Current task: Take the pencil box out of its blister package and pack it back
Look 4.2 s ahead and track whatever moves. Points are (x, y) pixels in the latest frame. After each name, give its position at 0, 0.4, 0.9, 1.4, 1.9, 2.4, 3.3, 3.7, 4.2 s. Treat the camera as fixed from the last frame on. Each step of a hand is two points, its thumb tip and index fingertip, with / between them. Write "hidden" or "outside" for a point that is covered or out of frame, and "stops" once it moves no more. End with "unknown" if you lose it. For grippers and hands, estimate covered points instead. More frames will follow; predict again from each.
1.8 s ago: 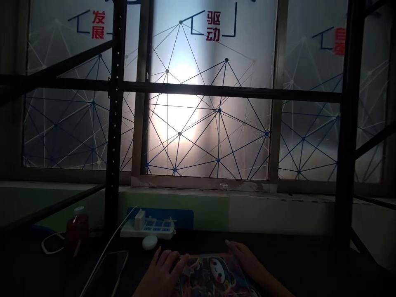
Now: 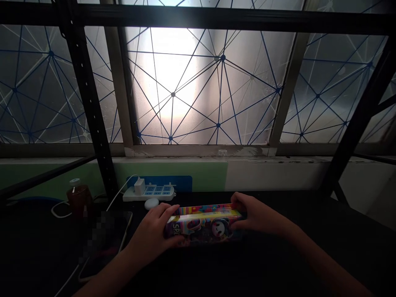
colorful cartoon pencil box: (203, 229) (198, 227) (198, 231) (197, 231) (196, 230) (195, 230) (195, 225) stops
printed cardboard backing card: (205, 224) (200, 220) (199, 221) (199, 225) (208, 225) (220, 224) (231, 219) (230, 219) (288, 224)
clear plastic blister tray: (205, 229) (199, 227) (198, 231) (197, 231) (197, 232) (197, 232) (197, 227) (194, 225) (194, 225)
left hand: (179, 234)/(180, 208) (177, 234)/(178, 221) (180, 238)/(179, 228) (185, 252)/(185, 218) unknown
right hand: (233, 227)/(234, 210) (222, 236)/(212, 218) (223, 237)/(211, 217) (213, 250)/(204, 215) (213, 249)/(204, 222) (207, 245)/(201, 218) (205, 260)/(199, 217) (206, 249)/(194, 225) (267, 229)/(247, 213)

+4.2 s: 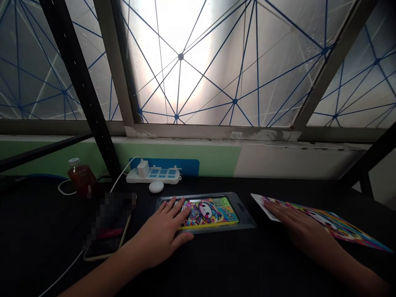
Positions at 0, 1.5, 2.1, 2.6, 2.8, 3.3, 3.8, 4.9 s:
colorful cartoon pencil box: (203, 212) (197, 209) (194, 202) (206, 253) (207, 258) (207, 250) (217, 256) (219, 254)
printed cardboard backing card: (316, 221) (207, 233) stops
left hand: (193, 234)/(192, 206) (186, 225)/(192, 212) (167, 211)/(175, 192) (172, 275)/(181, 250) (174, 282)/(174, 239) (173, 276)/(167, 226) (183, 291)/(172, 234) (185, 287)/(179, 227)
right hand: (284, 222)/(263, 204) (213, 215)/(207, 198) (216, 207)/(210, 195) unknown

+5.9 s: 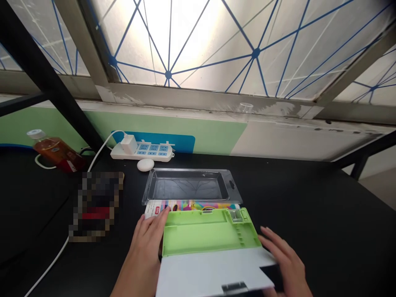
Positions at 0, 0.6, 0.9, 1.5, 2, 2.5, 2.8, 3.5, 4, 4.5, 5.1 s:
colorful cartoon pencil box: (212, 243) (211, 236) (194, 185) (192, 187) (190, 184) (184, 189) (184, 189) (184, 189) (184, 189) (184, 189) hidden
printed cardboard backing card: (195, 223) (195, 223) (195, 223) (198, 230) (198, 229) (249, 222) (267, 203) (261, 191) (258, 192) (231, 197) (212, 195)
clear plastic blister tray: (191, 186) (191, 186) (191, 186) (191, 186) (194, 184) (184, 191) (184, 191) (184, 191) (184, 191) (184, 191) hidden
left hand: (170, 246)/(167, 208) (174, 246)/(165, 207) (163, 196)/(159, 169) (198, 203)/(201, 181) (184, 206)/(190, 188) (179, 206)/(185, 193) (180, 205)/(186, 193) (180, 207)/(186, 193) (180, 210)/(186, 194) (176, 197)/(179, 182) (155, 177)/(159, 172)

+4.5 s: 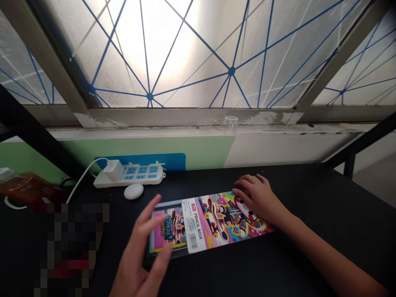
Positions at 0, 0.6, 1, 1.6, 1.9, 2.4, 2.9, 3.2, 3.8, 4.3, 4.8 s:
colorful cartoon pencil box: (189, 224) hidden hidden (196, 202) (197, 220) (197, 217) (200, 222) (200, 229) (204, 229) (190, 228) (177, 228)
printed cardboard backing card: (229, 219) (206, 225) (206, 225) (207, 215) (204, 234) (203, 226) (202, 215) (203, 221) (205, 217) (198, 217) (221, 213)
clear plastic blister tray: (190, 227) hidden hidden (199, 203) (200, 224) (200, 221) (201, 225) (201, 237) (203, 239) (189, 242) (175, 244)
left hand: (164, 236)/(166, 216) (140, 211)/(145, 202) (151, 211)/(145, 201) (139, 210)/(144, 209) (159, 227)/(159, 214) (167, 234)/(162, 201) (165, 242)/(169, 212) (175, 242)/(159, 202) (166, 252)/(171, 235) (170, 262)/(178, 220) (177, 253)/(172, 208)
right hand: (233, 189)/(234, 190) (225, 264)/(209, 220) (245, 209)/(241, 202) (245, 208)/(247, 204) (237, 226)/(237, 218) (234, 232)/(228, 203) (233, 209)/(234, 187) (238, 218)/(241, 196) (244, 227)/(237, 206) (232, 235)/(222, 211) (235, 230)/(227, 218)

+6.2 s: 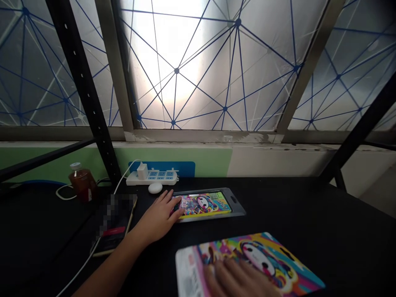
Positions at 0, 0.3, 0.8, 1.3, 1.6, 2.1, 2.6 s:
colorful cartoon pencil box: (201, 205) (201, 205) (201, 205) (196, 204) (197, 204) (196, 203) (206, 230)
printed cardboard backing card: (247, 268) (211, 240) (207, 237) stops
left hand: (183, 209)/(181, 198) (182, 209)/(181, 198) (182, 209)/(181, 197) (183, 210)/(183, 197) (183, 210)/(183, 197) (181, 203)/(179, 186) (174, 230)/(186, 219)
right hand: (222, 279)/(204, 267) (178, 272)/(180, 236) (204, 212)/(202, 208) (209, 203)/(210, 195) (206, 205)/(209, 195) (208, 211)/(213, 194) (234, 231)/(228, 218)

